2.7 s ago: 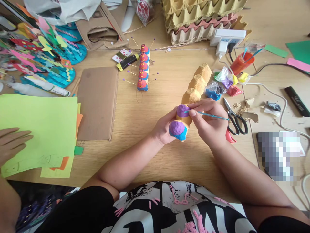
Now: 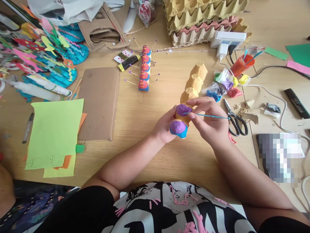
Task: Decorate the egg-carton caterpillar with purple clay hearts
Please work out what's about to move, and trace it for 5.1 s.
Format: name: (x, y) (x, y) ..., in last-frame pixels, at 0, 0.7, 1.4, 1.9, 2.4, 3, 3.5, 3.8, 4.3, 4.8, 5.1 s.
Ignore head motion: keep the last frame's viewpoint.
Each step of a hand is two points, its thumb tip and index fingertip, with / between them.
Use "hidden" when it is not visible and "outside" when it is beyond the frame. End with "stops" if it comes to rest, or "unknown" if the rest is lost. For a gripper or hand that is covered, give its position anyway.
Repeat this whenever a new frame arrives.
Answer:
yellow egg-carton caterpillar with purple clay: (189, 100) (193, 100) (192, 100) (195, 99) stops
left hand: (178, 105)/(185, 102) (180, 107)/(191, 104) (182, 107)/(191, 104) (184, 108)/(190, 103) (181, 108)/(190, 103) (182, 108)/(187, 107) (182, 107)/(189, 101) (181, 108)/(188, 104) stops
right hand: (187, 115)/(191, 116) (189, 114)/(193, 115) (188, 115)/(191, 116) (189, 114)/(194, 115) (190, 113)/(195, 114) (190, 115)/(195, 115) stops

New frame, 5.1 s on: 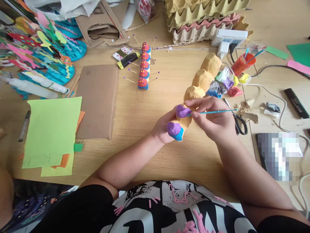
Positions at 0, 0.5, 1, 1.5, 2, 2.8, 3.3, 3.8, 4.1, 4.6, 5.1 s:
yellow egg-carton caterpillar with purple clay: (194, 96) (193, 97) (193, 97) (189, 98) (186, 101) (179, 102) stops
thin blue sculpting tool: (211, 112) (212, 111) (212, 111) (209, 109) (204, 112) (204, 113) (202, 115) (200, 117) (200, 116) (201, 114) (200, 113)
left hand: (181, 105)/(189, 102) (181, 103)/(187, 106) (181, 105)/(189, 104) (180, 103)/(185, 104) (177, 101)/(185, 104) (175, 99)/(181, 106) (178, 101)/(181, 109) (178, 101)/(180, 111) (177, 102)/(179, 113) (177, 104)/(180, 113) (178, 105)/(181, 115)
right hand: (190, 116)/(198, 115) (191, 114)/(198, 115) (192, 113)/(199, 114) (190, 111)/(197, 112) (185, 114)/(191, 114) (184, 115)/(189, 116) (184, 117)/(188, 117) (183, 117)/(185, 117) (183, 117)/(185, 118) (183, 117)/(187, 118) (184, 116)/(187, 117)

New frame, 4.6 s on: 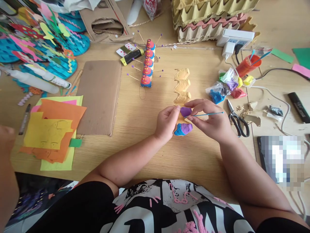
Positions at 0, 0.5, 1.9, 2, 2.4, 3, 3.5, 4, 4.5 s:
yellow egg-carton caterpillar with purple clay: (183, 102) (184, 102) (184, 102) (184, 102) (185, 101) (185, 99) (185, 98) (185, 96) (183, 94)
thin blue sculpting tool: (204, 115) (204, 113) (205, 112) (205, 111) (205, 111) (207, 112) (209, 112) (209, 110) (208, 113)
left hand: (180, 104)/(183, 113) (182, 104)/(184, 115) (182, 105)/(183, 118) (183, 105)/(183, 118) (184, 106)/(182, 120) (183, 108)/(180, 122) (183, 110)/(178, 123) (182, 110)/(178, 123) (182, 112)/(183, 122)
right hand: (186, 117)/(190, 117) (187, 116)/(191, 117) (186, 115)/(193, 116) (186, 115)/(193, 116) (187, 113)/(193, 115) (188, 113)/(194, 114) (189, 112)/(195, 114) (192, 110)/(197, 112) (189, 112)/(195, 114)

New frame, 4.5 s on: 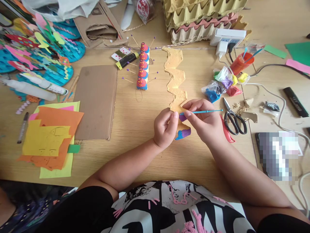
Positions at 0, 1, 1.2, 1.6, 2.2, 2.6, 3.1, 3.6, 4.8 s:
yellow egg-carton caterpillar with purple clay: (177, 95) (178, 94) (178, 93) (179, 93) (179, 93) (179, 92) (179, 93) (177, 93) (185, 95)
thin blue sculpting tool: (202, 112) (203, 112) (202, 110) (203, 110) (207, 109) (207, 108) (206, 110) (208, 108) (205, 109)
left hand: (177, 112)/(179, 123) (178, 115)/(180, 123) (178, 115)/(180, 124) (179, 116)/(179, 125) (178, 115)/(177, 126) (177, 116)/(177, 126) (177, 116)/(177, 126) (175, 114)/(177, 124) (177, 99)/(188, 103)
right hand: (183, 112)/(190, 114) (184, 112)/(192, 115) (185, 109)/(193, 113) (183, 111)/(192, 113) (188, 112)/(197, 113) (187, 112)/(197, 114) (186, 111)/(196, 114) (189, 111)/(196, 113) (190, 108)/(193, 110)

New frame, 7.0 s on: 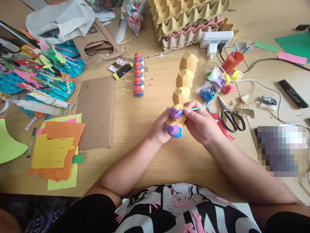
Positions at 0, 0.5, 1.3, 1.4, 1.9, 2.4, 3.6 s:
thin blue sculpting tool: (195, 109) (197, 108) (201, 106) (195, 108) stops
left hand: (172, 105)/(182, 106) (178, 105)/(185, 105) (169, 100)/(176, 108) (169, 100)/(179, 107) (172, 102)/(177, 111) (172, 103)/(175, 115) (172, 104)/(175, 116)
right hand: (184, 108)/(189, 111) (184, 108)/(192, 111) (188, 100)/(185, 110) (186, 103)/(183, 113) (185, 103)/(183, 109) (185, 109)/(180, 114) (184, 110)/(179, 113)

